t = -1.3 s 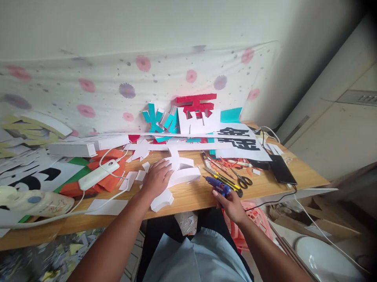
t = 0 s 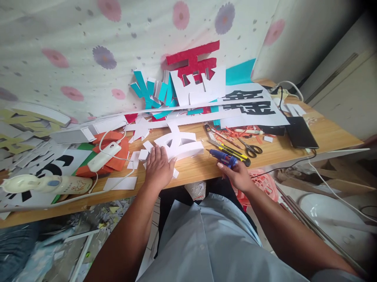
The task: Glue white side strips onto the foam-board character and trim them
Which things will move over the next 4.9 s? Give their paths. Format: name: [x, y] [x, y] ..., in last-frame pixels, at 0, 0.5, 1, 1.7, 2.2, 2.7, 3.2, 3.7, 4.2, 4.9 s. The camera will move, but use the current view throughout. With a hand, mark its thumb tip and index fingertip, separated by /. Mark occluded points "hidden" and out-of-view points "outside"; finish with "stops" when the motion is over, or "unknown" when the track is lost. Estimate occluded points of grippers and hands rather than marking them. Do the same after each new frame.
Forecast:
blue hot glue gun: [224, 158] [225, 158] [225, 159] [224, 159] [212, 164] [198, 169] [197, 171] [188, 171] [185, 169] [180, 167]
left hand: [174, 158]/[163, 147] [175, 158]/[171, 146] [171, 152]/[174, 149] [175, 154]/[177, 147] [173, 154]/[175, 148] [173, 153]/[176, 147] [182, 154]/[186, 146] [182, 152]/[183, 144] stops
right hand: [217, 163]/[218, 164] [219, 163]/[216, 160] [219, 164]/[216, 160] [219, 164]/[217, 162] [207, 170]/[211, 172] [198, 176]/[199, 173] [197, 178]/[198, 175] [188, 177]/[190, 175] [184, 175]/[185, 173] [180, 174]/[181, 172]

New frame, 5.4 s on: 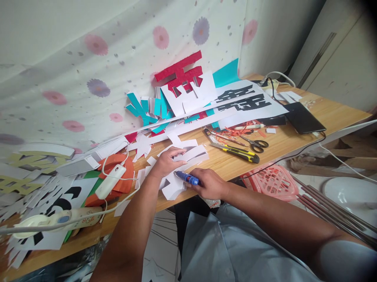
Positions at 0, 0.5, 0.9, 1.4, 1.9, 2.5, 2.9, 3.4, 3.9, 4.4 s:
blue hot glue gun: [188, 179] [187, 177] [189, 176] [190, 175] [192, 174] [195, 172] [198, 171] [201, 169] [205, 167] [207, 166]
right hand: [189, 185]/[190, 182] [188, 184]/[190, 182] [191, 183]/[192, 181] [192, 182]/[194, 181] [194, 180]/[197, 180] [196, 178]/[200, 179] [198, 177]/[202, 177] [202, 176]/[205, 177] [205, 174]/[209, 176] [207, 172]/[212, 175]

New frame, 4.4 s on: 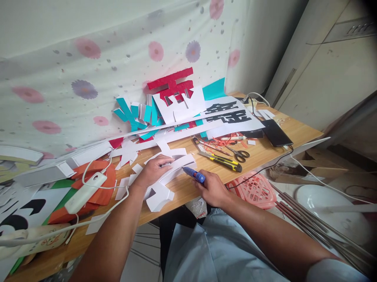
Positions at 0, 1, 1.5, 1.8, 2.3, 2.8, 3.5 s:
blue hot glue gun: [195, 175] [204, 171] [208, 170] [209, 169] [211, 168] [210, 155] [210, 153]
right hand: [194, 181]/[199, 184] [202, 177]/[208, 181] [206, 176]/[211, 180] [207, 174]/[210, 178] [206, 174]/[203, 168] [205, 161]/[197, 156] [205, 156]/[208, 163]

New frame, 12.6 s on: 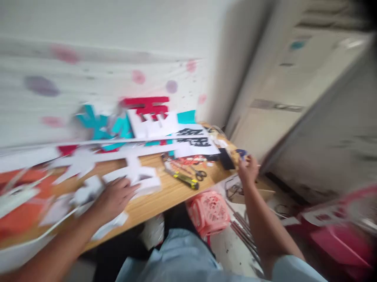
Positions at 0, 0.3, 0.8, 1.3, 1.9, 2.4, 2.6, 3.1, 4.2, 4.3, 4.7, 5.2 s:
white foam-board character: hidden [126, 189] [124, 191] [124, 188] [123, 188] [124, 189] [124, 188] [121, 191] [118, 193] stops
right hand: [235, 158]/[241, 156] [155, 204]/[151, 187] [145, 202]/[139, 189] [147, 202]/[139, 189] [149, 204]/[140, 189] [152, 204]/[139, 190] [152, 203]/[139, 190] [152, 200]/[135, 190] [151, 201]/[133, 192] [151, 201]/[133, 192] [151, 200]/[135, 191] [140, 216]/[130, 201]

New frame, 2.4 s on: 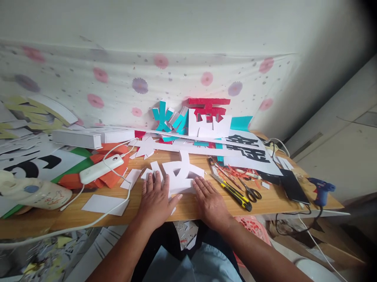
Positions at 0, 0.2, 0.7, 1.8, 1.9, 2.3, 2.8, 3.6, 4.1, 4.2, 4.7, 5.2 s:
left hand: [177, 195]/[167, 176] [178, 196]/[168, 176] [178, 195]/[164, 176] [179, 196]/[163, 175] [179, 196]/[163, 174] [179, 195]/[163, 176] [168, 183]/[165, 168] [170, 183]/[164, 168] stops
right hand: [201, 201]/[192, 183] [201, 200]/[192, 183] [202, 198]/[192, 183] [201, 198]/[191, 185] [201, 198]/[192, 185] [201, 197]/[191, 183] [192, 209]/[186, 191] [184, 207]/[177, 187] [185, 206]/[176, 187] stops

